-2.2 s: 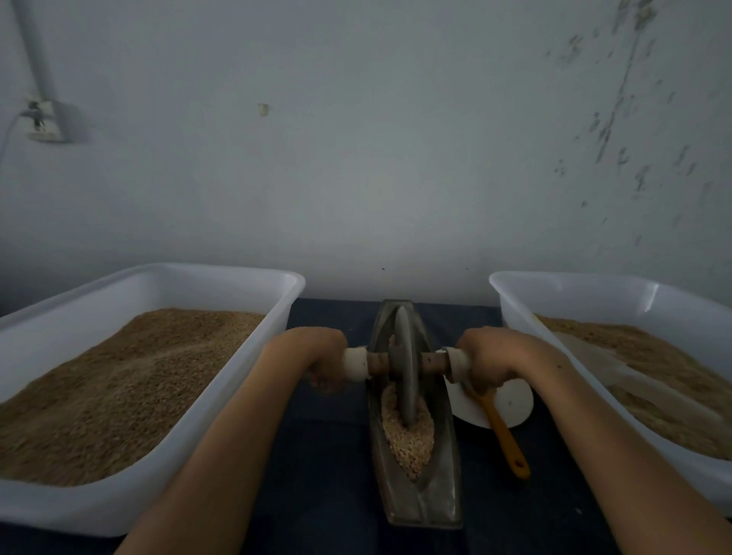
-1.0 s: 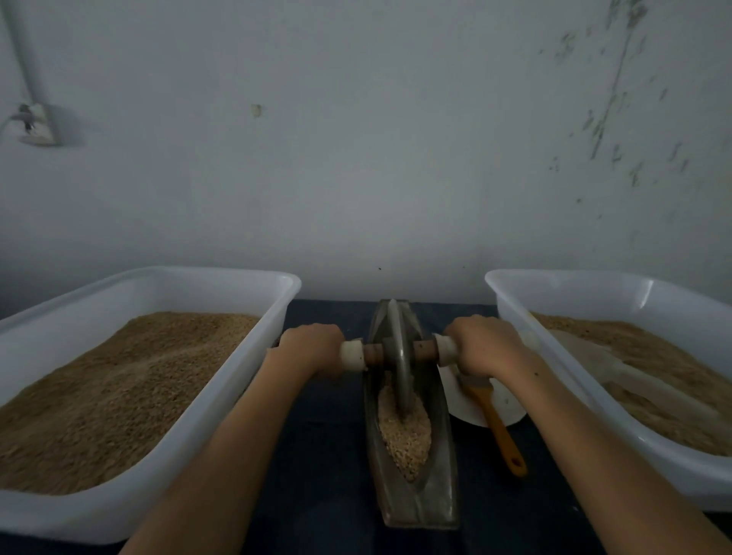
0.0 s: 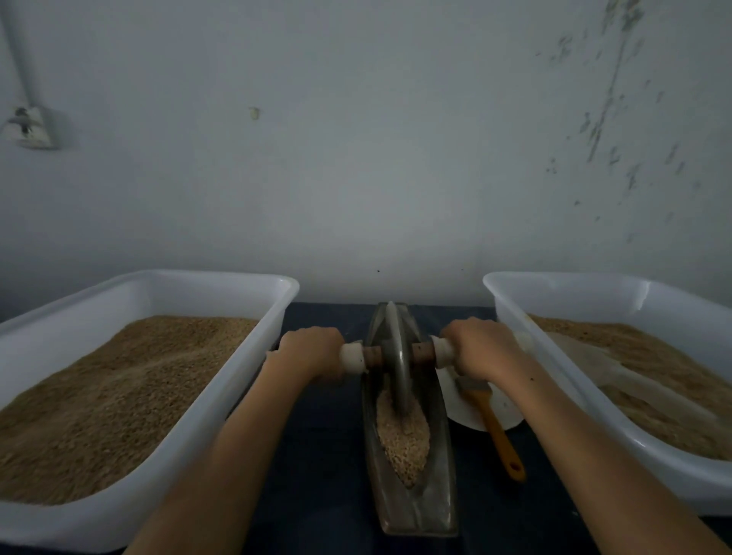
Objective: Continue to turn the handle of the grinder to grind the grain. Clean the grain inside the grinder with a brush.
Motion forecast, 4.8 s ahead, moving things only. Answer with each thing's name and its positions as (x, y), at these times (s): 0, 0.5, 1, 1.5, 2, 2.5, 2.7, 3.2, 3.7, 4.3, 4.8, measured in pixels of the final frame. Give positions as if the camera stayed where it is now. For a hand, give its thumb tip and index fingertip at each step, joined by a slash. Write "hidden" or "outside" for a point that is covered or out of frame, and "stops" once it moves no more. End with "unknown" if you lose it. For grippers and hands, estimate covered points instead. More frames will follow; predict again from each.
metal grinding wheel with white handles: (398, 355) (399, 358) (396, 350) (401, 366) (394, 351) (393, 350) (394, 349) (395, 349) (382, 337) (379, 298) (372, 295)
orange-handled brush: (494, 428) (494, 428) (494, 428) (494, 428) (494, 428) (494, 428) (494, 428) (494, 428) (489, 382) (433, 344) (422, 317)
left hand: (337, 379)/(335, 357) (335, 380)/(332, 357) (337, 367)/(335, 347) (330, 392)/(329, 376) (339, 373)/(337, 354) (362, 360)/(354, 343) (361, 360)/(353, 348) (364, 360)/(351, 354) (362, 355)/(346, 355) (350, 320)/(340, 328) (348, 318)/(340, 324)
right hand: (460, 357)/(449, 353) (461, 363)/(454, 361) (452, 350)/(446, 347) (468, 385)/(462, 378) (452, 346)/(442, 342) (439, 361)/(428, 309) (454, 363)/(439, 343) (460, 385)/(462, 363) (473, 368)/(466, 362) (417, 351)/(417, 339) (404, 318)/(404, 317)

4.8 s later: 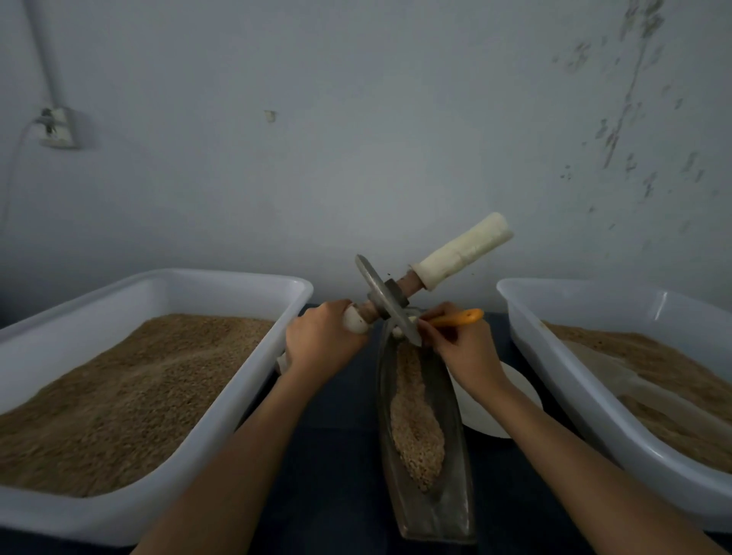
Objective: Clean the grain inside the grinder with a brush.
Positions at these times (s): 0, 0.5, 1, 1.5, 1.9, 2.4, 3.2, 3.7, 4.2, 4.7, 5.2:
orange-handled brush: (439, 323) (435, 331) (436, 328) (442, 328) (437, 337) (455, 379) (447, 389) (457, 351) (474, 342) (483, 331) (508, 318)
right hand: (419, 322)/(419, 322) (418, 333)/(429, 356) (422, 324)/(418, 330) (424, 323)/(430, 341) (417, 340)/(423, 357) (434, 362)/(437, 383) (424, 366)/(428, 390) (443, 330)/(443, 351) (468, 325)/(463, 341) (479, 308)/(468, 329) (493, 306)/(485, 320)

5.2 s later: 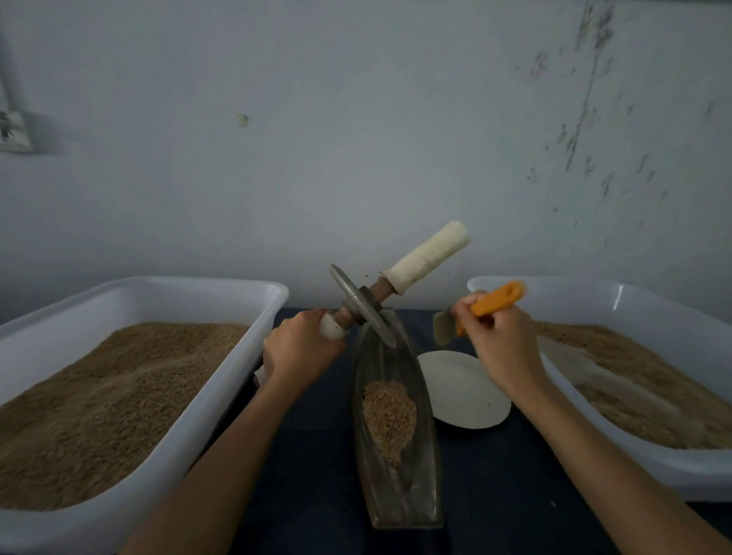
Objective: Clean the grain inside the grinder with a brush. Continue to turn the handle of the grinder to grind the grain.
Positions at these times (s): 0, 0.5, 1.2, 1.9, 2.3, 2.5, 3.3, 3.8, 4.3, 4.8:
metal grinding wheel with white handles: (363, 304) (366, 304) (376, 314) (388, 354) (384, 362) (384, 354) (388, 371) (389, 357) (390, 369) (391, 349)
orange-handled brush: (472, 314) (458, 398) (467, 430) stops
left hand: (339, 327)/(330, 330) (341, 326)/(331, 331) (347, 326)/(335, 334) (349, 371)/(338, 363) (347, 386)/(344, 370) (350, 374)/(344, 362) (334, 402)/(340, 390) (351, 360)/(343, 349) (340, 387)/(344, 367) (353, 348)/(349, 331)
right hand: (460, 303)/(454, 317) (453, 396)/(426, 368) (474, 372)/(446, 369) (434, 353)/(421, 306) (424, 321)/(441, 355) (425, 316)/(424, 323) (424, 336)/(428, 347) (418, 347)/(430, 359) (446, 373)/(422, 352) (442, 348)/(424, 329)

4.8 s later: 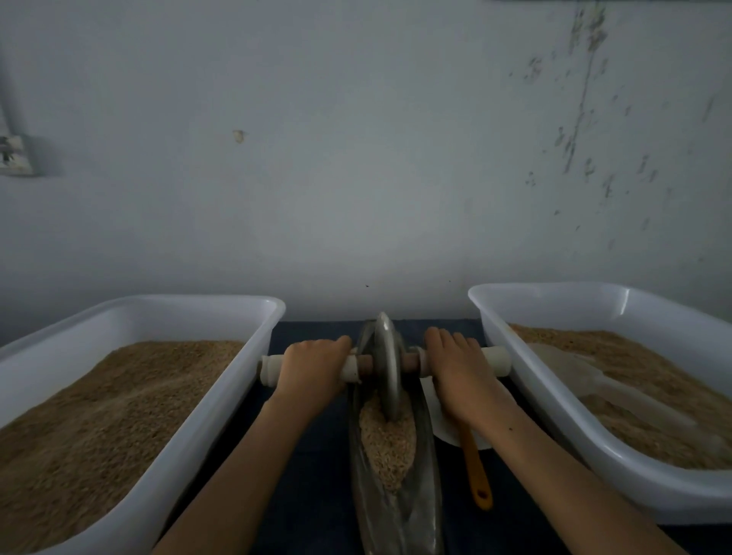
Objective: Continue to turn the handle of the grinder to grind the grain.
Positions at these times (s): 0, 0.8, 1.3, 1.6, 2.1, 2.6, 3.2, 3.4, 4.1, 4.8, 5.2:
metal grinding wheel with white handles: (389, 364) (388, 370) (381, 381) (383, 382) (385, 374) (386, 379) (383, 383) (387, 391) (386, 374) (389, 370) (382, 382)
left hand: (350, 363)/(345, 346) (338, 381)/(335, 354) (329, 408)/(335, 383) (332, 406)/(334, 386) (337, 379)/(337, 363) (335, 398)/(336, 379) (332, 408)/(333, 391) (328, 420)/(330, 408) (337, 382)/(336, 366) (343, 367)/(341, 353) (330, 409)/(331, 392)
right hand: (442, 361)/(422, 342) (435, 365)/(435, 357) (437, 374)/(434, 368) (434, 372)/(433, 371) (436, 368)/(432, 368) (436, 375)/(435, 378) (436, 381)/(430, 373) (444, 397)/(441, 394) (434, 373)/(428, 370) (433, 364)/(428, 362) (435, 375)/(425, 367)

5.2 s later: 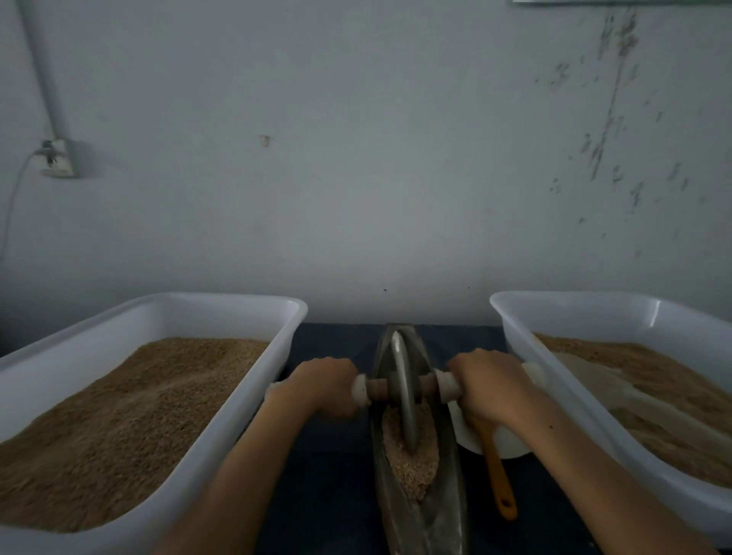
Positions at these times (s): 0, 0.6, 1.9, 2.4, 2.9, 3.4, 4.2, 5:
metal grinding wheel with white handles: (404, 387) (416, 376) (408, 373) (412, 397) (406, 379) (409, 394) stops
left hand: (351, 411)/(352, 394) (368, 374)/(366, 357) (362, 371)/(360, 353) (353, 418)/(357, 401) (371, 386)/(366, 368) (363, 413)/(365, 390) (360, 416)/(360, 398) (355, 416)/(357, 398)
right hand: (458, 382)/(447, 373) (460, 386)/(454, 380) (459, 372)/(453, 372) (463, 416)/(463, 404) (444, 372)/(442, 369) (457, 406)/(447, 394) (459, 411)/(449, 397) (458, 414)/(447, 399)

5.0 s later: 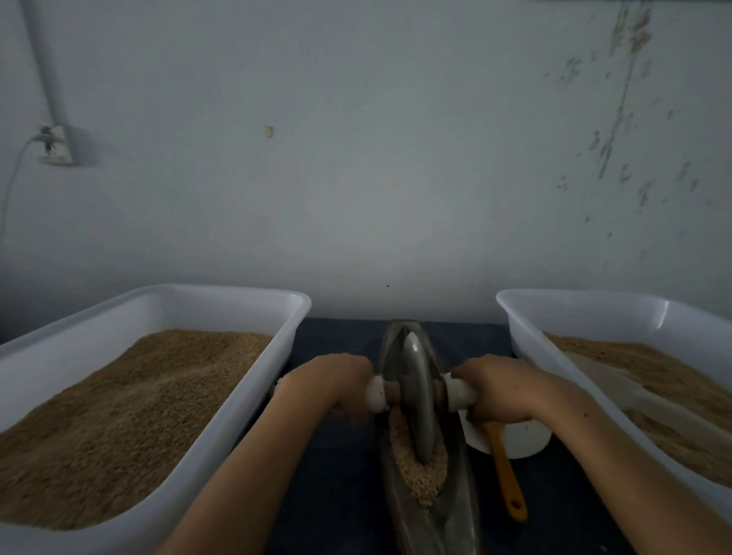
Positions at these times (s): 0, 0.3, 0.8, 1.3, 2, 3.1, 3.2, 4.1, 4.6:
metal grinding wheel with white handles: (419, 392) (415, 391) (412, 374) (413, 386) (417, 401) (416, 396) (415, 392) (416, 392) (413, 376)
left hand: (359, 412)/(362, 394) (358, 420)/(361, 403) (365, 395)/(363, 370) (357, 415)/(357, 405) (352, 428)/(355, 414) unknown
right hand: (465, 412)/(454, 397) (461, 409)/(447, 387) (457, 382)/(451, 374) (463, 395)/(447, 380) (473, 423)/(461, 405) (472, 419)/(464, 403) (474, 410)/(466, 397) (473, 414)/(467, 401) (466, 382)/(454, 372)

